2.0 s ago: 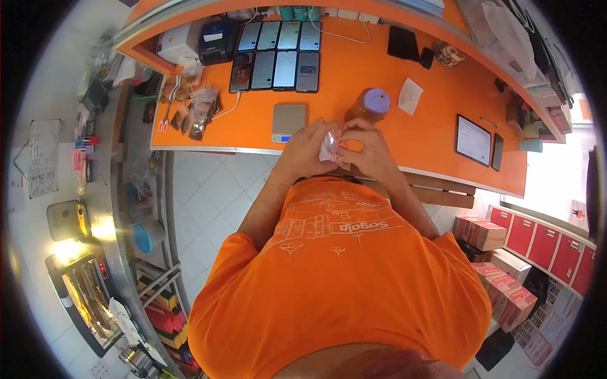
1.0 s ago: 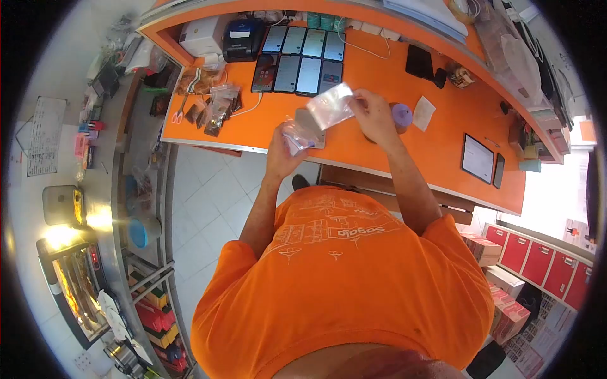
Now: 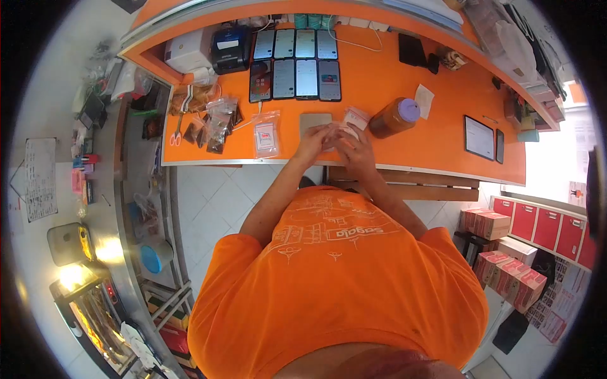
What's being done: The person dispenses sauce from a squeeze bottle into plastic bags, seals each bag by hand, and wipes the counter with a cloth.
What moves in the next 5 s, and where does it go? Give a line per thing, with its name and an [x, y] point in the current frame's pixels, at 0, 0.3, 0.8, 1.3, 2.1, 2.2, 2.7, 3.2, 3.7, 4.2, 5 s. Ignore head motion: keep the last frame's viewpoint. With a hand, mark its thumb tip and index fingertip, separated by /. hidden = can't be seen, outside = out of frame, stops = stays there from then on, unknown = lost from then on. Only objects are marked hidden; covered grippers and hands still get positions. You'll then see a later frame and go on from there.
sauce squeeze bottle with purple cap: [394, 117] [394, 117] [394, 117] [394, 117] [394, 117] [394, 117] [402, 133] [422, 150] [417, 148] [390, 127] [405, 115]
small clear zip bag: [338, 135] [350, 147] [376, 154] [383, 150] [360, 142] [357, 141] [350, 143] [365, 147] [360, 146] [331, 132] [348, 132]
left hand: [327, 127]/[334, 129] [347, 144]/[346, 143] [371, 149]/[371, 150] [377, 153]/[371, 157] [374, 149]/[367, 127] [366, 147]/[360, 126] [363, 154]/[354, 130] [374, 158]/[375, 138] [368, 156]/[369, 137] [342, 135]/[332, 128] [347, 131]/[334, 104]
right hand: [341, 146]/[338, 137] [354, 151]/[353, 145] [376, 152]/[375, 155] [385, 157]/[384, 156] [407, 129]/[416, 124] [403, 124]/[421, 111] [401, 146]/[388, 107] [422, 165]/[392, 139] [416, 162]/[385, 137] [390, 145]/[388, 107] [363, 129]/[360, 120]

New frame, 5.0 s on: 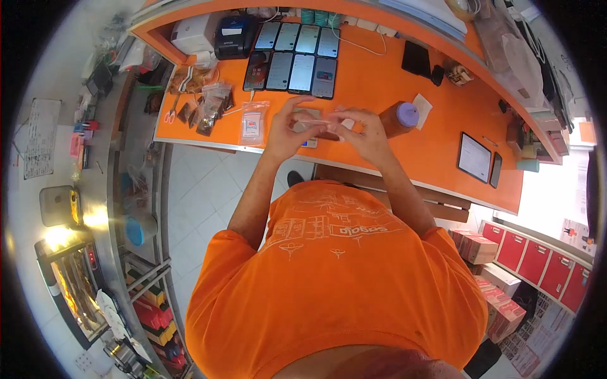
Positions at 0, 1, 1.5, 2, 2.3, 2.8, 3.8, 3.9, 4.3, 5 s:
small clear zip bag: [321, 128] [257, 123] [207, 89] hidden hidden hidden hidden hidden hidden hidden
small clear zip bag: hidden hidden hidden [355, 134] [360, 134] [370, 129] [372, 138] [362, 138] [357, 140] [341, 138]
left hand: [320, 127]/[310, 98] [239, 109]/[248, 112] [216, 85]/[221, 81] [307, 324]/[374, 298] [358, 333]/[417, 292] [365, 126]/[365, 119] [359, 141]/[360, 148] [360, 142]/[356, 150] [347, 139]/[339, 140] [347, 143]/[345, 122]
right hand: [336, 126]/[334, 116] [271, 128]/[274, 126] [340, 128]/[343, 125] [354, 138]/[356, 133] [365, 144]/[366, 138] [373, 145]/[377, 137] [361, 147]/[362, 148] [361, 148]/[362, 148] [362, 144]/[367, 146] [393, 127]/[417, 118]

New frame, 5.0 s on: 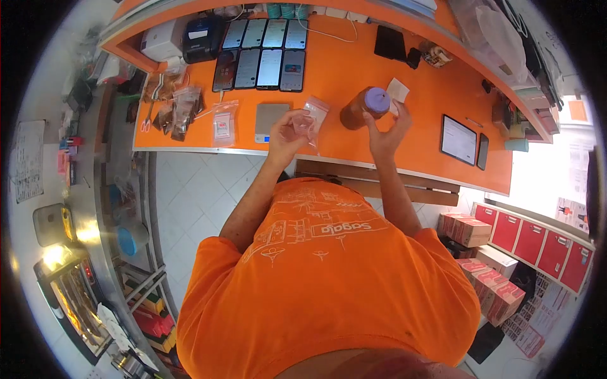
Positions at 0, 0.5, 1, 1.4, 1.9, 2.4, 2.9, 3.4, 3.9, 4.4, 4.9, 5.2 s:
sauce squeeze bottle with purple cap: [364, 108] [353, 123] [368, 153] [365, 152] [345, 146] [365, 115] stops
small clear zip bag: [304, 132] [293, 134] [311, 146] [306, 146] [287, 137] [268, 123] [287, 125] [270, 129] [231, 128] [192, 125] stops
small clear zip bag: hidden hidden hidden hidden hidden hidden hidden hidden hidden hidden [282, 128] [307, 124]
left hand: [311, 136]/[308, 115] [304, 141]/[301, 119] [311, 155]/[315, 136] [310, 156]/[313, 136] [298, 142]/[290, 126] [269, 123]/[262, 117] [277, 119]/[280, 115] [253, 124]/[258, 122] [209, 115]/[215, 117] [182, 118]/[176, 116] [286, 109]/[288, 106] [309, 120]/[302, 113]
right hand: [361, 114]/[386, 102] [340, 131]/[342, 89] [359, 173]/[328, 139] [356, 172]/[323, 138] [335, 164]/[316, 123] [357, 119]/[390, 99] [294, 122]/[293, 112] [264, 129]/[266, 123] [239, 124]/[244, 120] [314, 119]/[313, 113] [295, 120]/[294, 112] [318, 127]/[319, 125]

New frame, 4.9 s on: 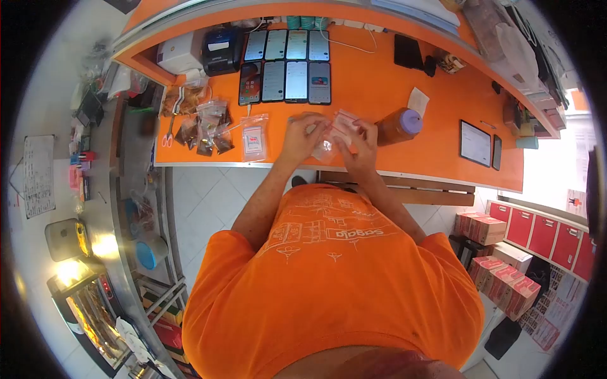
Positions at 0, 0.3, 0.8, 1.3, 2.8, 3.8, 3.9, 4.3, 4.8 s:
sauce squeeze bottle with purple cap: [397, 127] [397, 127] [397, 127] [397, 127] [384, 175] [374, 165] [367, 154] [396, 127] [397, 126]
small clear zip bag: [326, 145] [349, 141] [367, 150] [369, 146] [341, 161] [329, 150] [325, 146] [301, 137] [302, 129]
left hand: [329, 126]/[329, 122] [354, 137]/[346, 130] [366, 157]/[359, 157] [366, 147]/[359, 144] [344, 167]/[344, 155] [339, 156]/[328, 146] [336, 150]/[325, 143] [308, 135]/[302, 132] [306, 126]/[306, 124]
right hand: [338, 137]/[339, 129] [360, 143]/[360, 141] [371, 157]/[371, 165] [376, 153]/[378, 153] [380, 191]/[355, 159] [372, 182]/[351, 145] [368, 172]/[359, 133] [386, 133]/[415, 107] [386, 130]/[418, 110]

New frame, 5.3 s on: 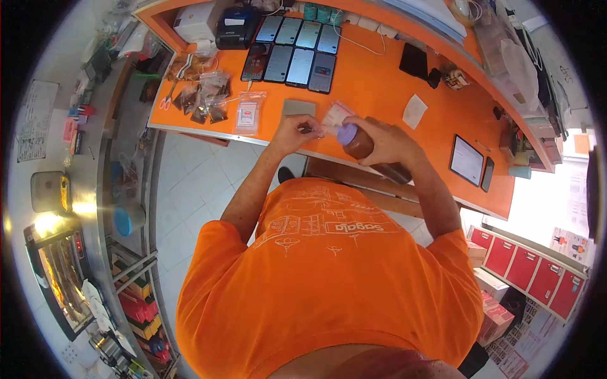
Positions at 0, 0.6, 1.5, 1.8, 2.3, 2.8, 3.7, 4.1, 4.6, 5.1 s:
sauce squeeze bottle with purple cap: [372, 152] [365, 149] [388, 122] stops
small clear zip bag: [311, 129] [314, 132] [335, 121] [325, 120] [236, 108] [220, 111] stops
small clear zip bag: hidden hidden hidden hidden hidden [336, 121] [339, 127] [347, 145] [357, 126] [340, 121]
left hand: [321, 134]/[319, 130] [322, 136]/[324, 131] [326, 110]/[331, 111] [318, 115]/[323, 114] [217, 100]/[223, 99] [270, 99]/[273, 96] [340, 123]/[335, 117] [342, 137]/[337, 137] [351, 124]/[353, 113] [349, 135]/[343, 112]
right hand: [364, 161]/[350, 121] [362, 165]/[350, 126] [351, 124]/[354, 119] [331, 123]/[335, 118] [314, 117]/[316, 114] [333, 121]/[334, 116] [346, 134]/[344, 133] [347, 139]/[346, 141] [364, 128]/[365, 132] [384, 130]/[411, 118]

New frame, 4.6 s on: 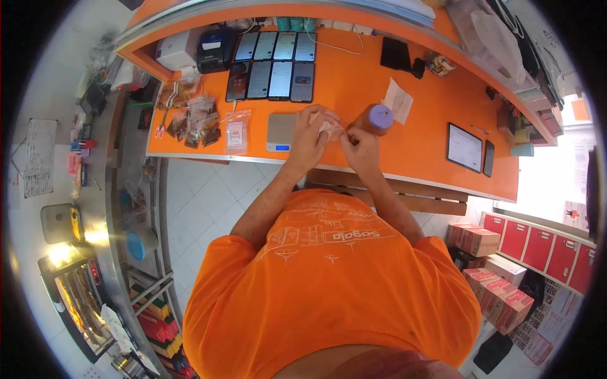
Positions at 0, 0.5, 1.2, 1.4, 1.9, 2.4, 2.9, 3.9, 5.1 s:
sauce squeeze bottle with purple cap: [372, 122] [372, 122] [368, 157] [373, 158] [371, 157] [364, 156] [359, 125] [368, 122] [368, 122]
small clear zip bag: [335, 133] [316, 131] [311, 148] [316, 154] [311, 152] [306, 149] [280, 131] [279, 134] [191, 131]
left hand: [328, 131]/[328, 121] [327, 143]/[318, 121] [322, 155]/[316, 136] [329, 160]/[326, 142] [325, 159]/[323, 141] [320, 152]/[316, 137] [291, 134]/[279, 124] [276, 124]/[280, 124] [218, 114]/[210, 110]
right hand: [342, 133]/[345, 137] [365, 132]/[391, 114] [362, 171]/[336, 137] [368, 172]/[338, 142] [365, 172]/[335, 143] [354, 171]/[330, 138] [348, 137]/[366, 102] [286, 128]/[288, 122] [318, 125]/[318, 120]

